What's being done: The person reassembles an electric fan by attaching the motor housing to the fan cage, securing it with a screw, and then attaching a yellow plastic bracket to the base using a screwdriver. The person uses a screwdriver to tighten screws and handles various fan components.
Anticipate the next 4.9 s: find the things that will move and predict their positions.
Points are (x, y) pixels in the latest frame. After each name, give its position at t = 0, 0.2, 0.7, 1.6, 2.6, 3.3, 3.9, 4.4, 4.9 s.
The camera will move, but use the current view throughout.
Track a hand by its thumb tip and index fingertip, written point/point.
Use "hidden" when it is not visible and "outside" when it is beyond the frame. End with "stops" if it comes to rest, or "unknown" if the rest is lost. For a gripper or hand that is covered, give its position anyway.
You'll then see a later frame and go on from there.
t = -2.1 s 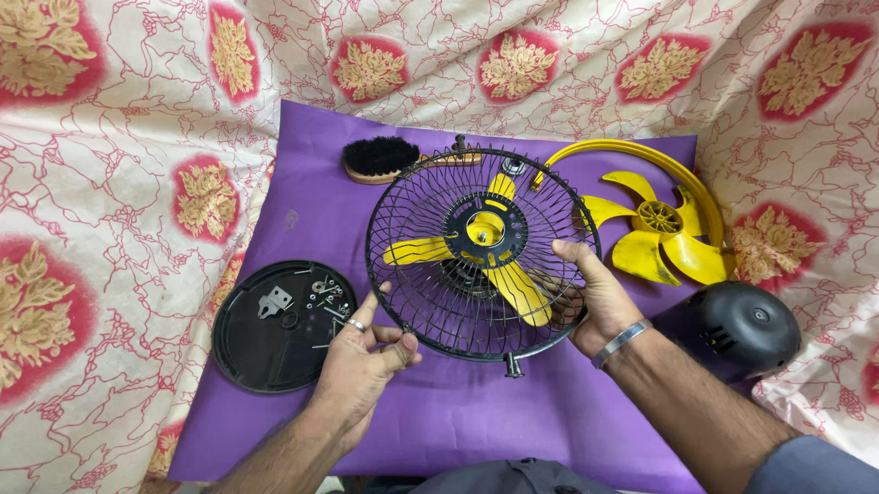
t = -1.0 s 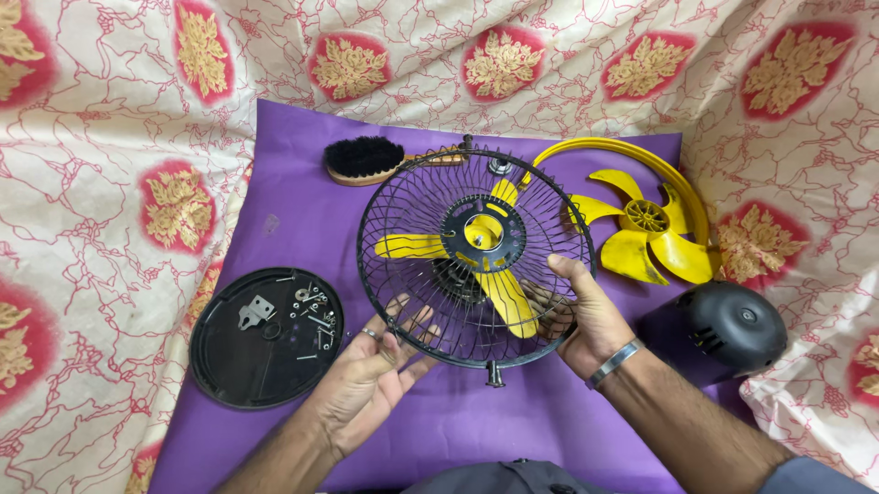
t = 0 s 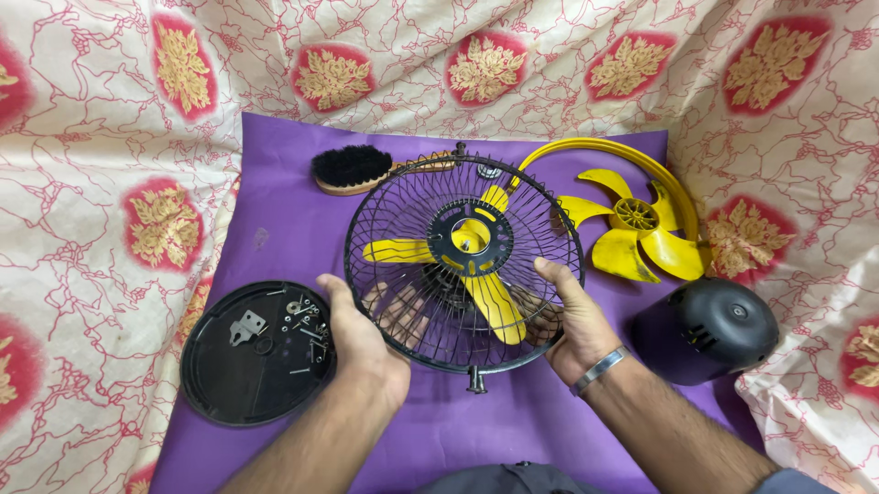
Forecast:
black wire fan cage with motor and yellow blades: (464, 262) (470, 257) (466, 262) (470, 259) (470, 265) (468, 271) (446, 171) (434, 257) (436, 292)
red and black screwdriver: hidden hidden hidden hidden hidden hidden (562, 326) (562, 326) (551, 311)
left hand: (320, 275)/(392, 263) (390, 296)/(413, 326) (421, 323)/(375, 376) (312, 266)/(376, 287) (334, 244)/(393, 268) (392, 218)/(408, 239) (352, 247)/(356, 160) (350, 250)/(329, 194) (327, 286)/(338, 243)
right hand: (541, 260)/(530, 276) (551, 265)/(531, 273) (540, 263)/(527, 271) (549, 266)/(531, 275) (542, 274)/(524, 285) (565, 247)/(527, 267) (533, 264)/(521, 178) (517, 278)/(537, 199) (539, 304)/(517, 264)

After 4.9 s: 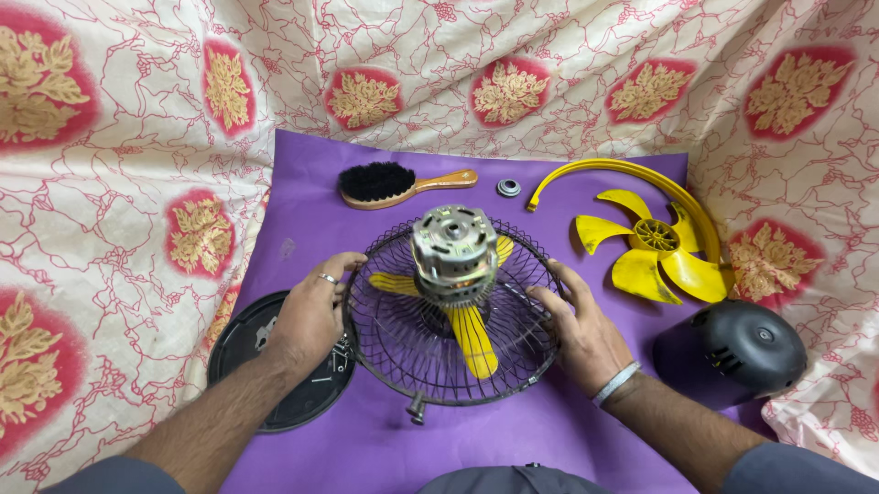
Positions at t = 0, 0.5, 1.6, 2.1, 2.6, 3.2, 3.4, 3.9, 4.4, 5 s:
black wire fan cage with motor and yellow blades: (455, 309) (451, 335) stops
black motor housing: (729, 354) (729, 354) (729, 354) (729, 354) (729, 354) (747, 348) (817, 264) (611, 231) (521, 255) (525, 257)
red and black screwdriver: (568, 331) (562, 322) (589, 320) stops
left hand: (349, 300)/(361, 259) (416, 307)/(378, 261) (459, 330)/(421, 250) (417, 324)/(368, 265) (359, 279)/(354, 271) (491, 313)/(450, 245) (475, 280)/(435, 234) (558, 206)/(552, 182) (521, 270)/(522, 258) (521, 265)/(538, 249)
right hand: (555, 324)/(534, 284) (562, 336)/(567, 313) (438, 327)/(455, 261) (471, 313)/(498, 243) (638, 276)/(652, 269) (700, 352)/(809, 330) (827, 267)/outside (628, 221)/(559, 210) (609, 216)/(516, 227) (612, 229)/(518, 237)

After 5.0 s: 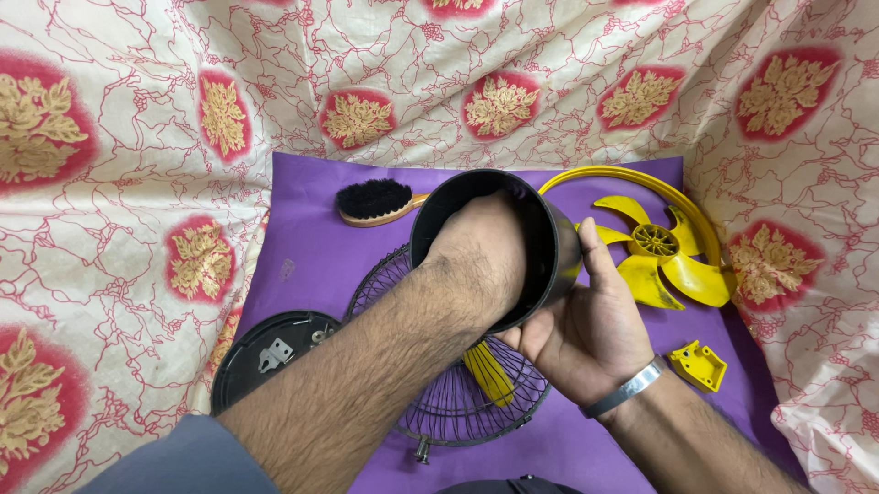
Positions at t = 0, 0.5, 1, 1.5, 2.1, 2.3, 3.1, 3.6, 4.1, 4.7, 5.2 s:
black motor housing: (499, 251) (498, 257) (420, 227) (378, 241) (451, 230) (455, 252) (445, 271) (438, 262) (443, 263) (452, 265) (459, 278)
left hand: (511, 267)/(527, 251) (480, 267)/(514, 228) (345, 225)/(370, 213) (304, 268)/(313, 257) (384, 269)/(399, 254) (393, 278)/(412, 276) (441, 342)/(404, 262) (434, 326)/(408, 215) (478, 325)/(421, 225) (478, 333)/(428, 227) (478, 346)/(420, 233)
right hand: (594, 228)/(507, 240) (555, 258)/(515, 253) (599, 234)/(596, 249) (580, 283)/(587, 275) (438, 308)/(479, 195) (440, 322)/(493, 207) (447, 344)/(479, 225) (444, 331)/(481, 206) (451, 300)/(474, 227) (455, 301)/(479, 230) (455, 339)/(488, 227)

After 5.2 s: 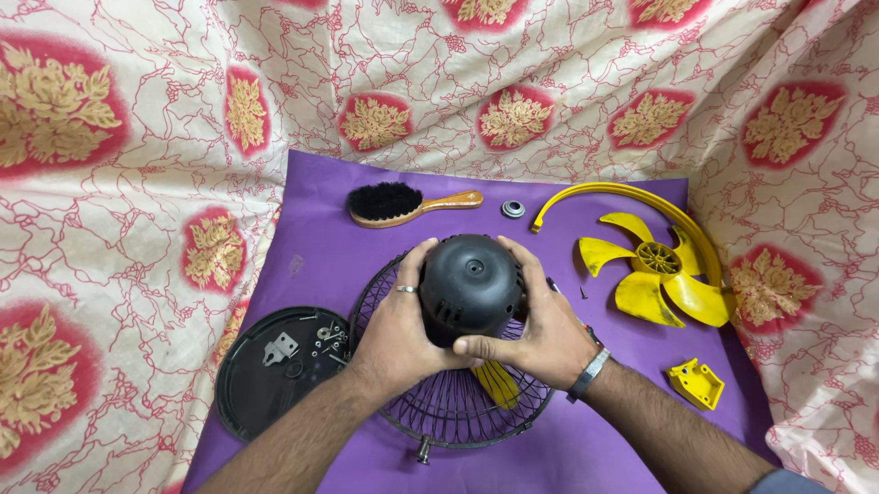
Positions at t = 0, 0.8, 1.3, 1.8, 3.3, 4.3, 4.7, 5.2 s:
red and black screwdriver: (589, 332) (589, 332) (589, 332) (589, 332) hidden (588, 343) (652, 236) (628, 142)
left hand: (483, 358)/(432, 240) (464, 375)/(432, 263) (357, 355)/(328, 321) (335, 367)/(337, 355) (470, 278)/(469, 260) (474, 287)/(469, 268) (484, 281)/(467, 271) (478, 280)/(464, 267)
right hand: (461, 350)/(501, 239) (460, 349)/(498, 262) (498, 310)/(522, 247) (509, 288)/(526, 250) (480, 265)/(485, 251) (601, 385)/(616, 362) (647, 210)/(667, 209) (621, 134)/(703, 36)

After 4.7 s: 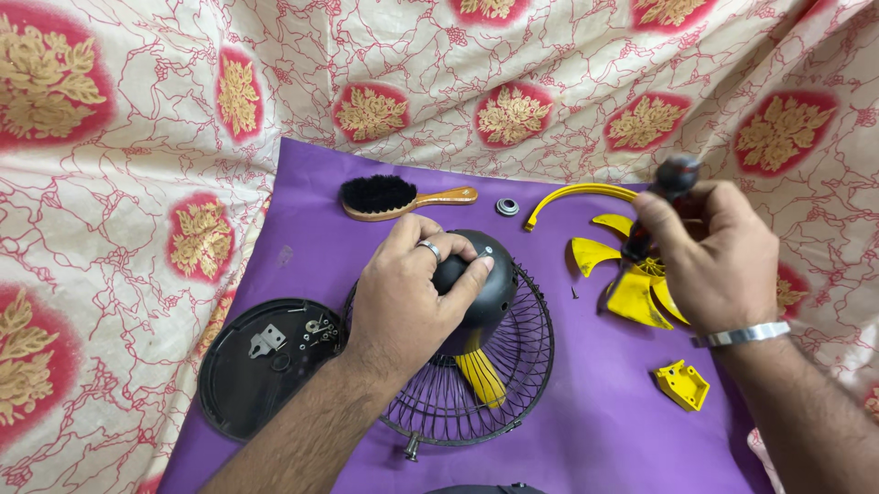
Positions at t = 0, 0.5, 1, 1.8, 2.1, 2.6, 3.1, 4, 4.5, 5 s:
red and black screwdriver: (648, 226) (631, 128) (600, 116) (599, 155) (609, 157) (608, 159) (613, 154) (620, 155) (608, 159) (624, 160)
small silver screw: (488, 250) (488, 250) hidden hidden hidden (294, 304) (340, 259) hidden hidden hidden
left hand: (484, 268)/(467, 258) (479, 266)/(465, 254) (468, 257)/(460, 253) (302, 312)/(299, 308) (303, 323)/(299, 321) (290, 310)/(286, 312) (340, 270)/(341, 262) (303, 306)/(300, 307) (324, 335)/(316, 332) (380, 265)/(375, 259)
right hand: (643, 202)/(662, 202) (623, 123)/(704, 30) (577, 133)/outside (580, 152)/(720, 58) (595, 158)/(738, 69) (590, 157)/(730, 58) (596, 155)/(745, 62) (598, 160)/(746, 65) (586, 164)/(733, 63) (605, 163)/(762, 74)

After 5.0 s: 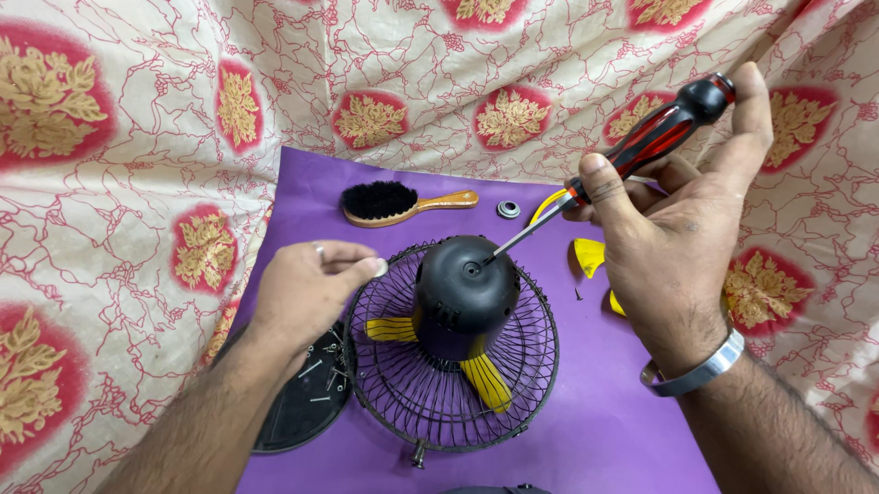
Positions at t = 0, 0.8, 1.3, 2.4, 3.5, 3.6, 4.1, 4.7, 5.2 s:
red and black screwdriver: (614, 163) (635, 165) (624, 169) (620, 172) (621, 164) (625, 155) (565, 134) (529, 129) (518, 134)
small silver screw: hidden hidden hidden (455, 236) (470, 259) (468, 259) (465, 260) (469, 260) (471, 268)
silver washer: (379, 268) (473, 265) (470, 268) (470, 268) (470, 268) (470, 268) hidden hidden hidden
left hand: (374, 271)/(370, 265) (467, 268)/(458, 259) (408, 232)/(397, 189) (454, 243)/(457, 203) (469, 268)/(468, 217) (468, 270)/(462, 217) (470, 271)/(441, 204) (471, 274)/(442, 204) (473, 279)/(446, 210)
right hand: (595, 166)/(748, 76) (617, 166)/(776, 87) (606, 175)/(763, 86) (588, 175)/(763, 84) (597, 177)/(768, 89) (598, 167)/(795, 66) (519, 164)/(692, 28) (484, 165)/outside (515, 103)/outside

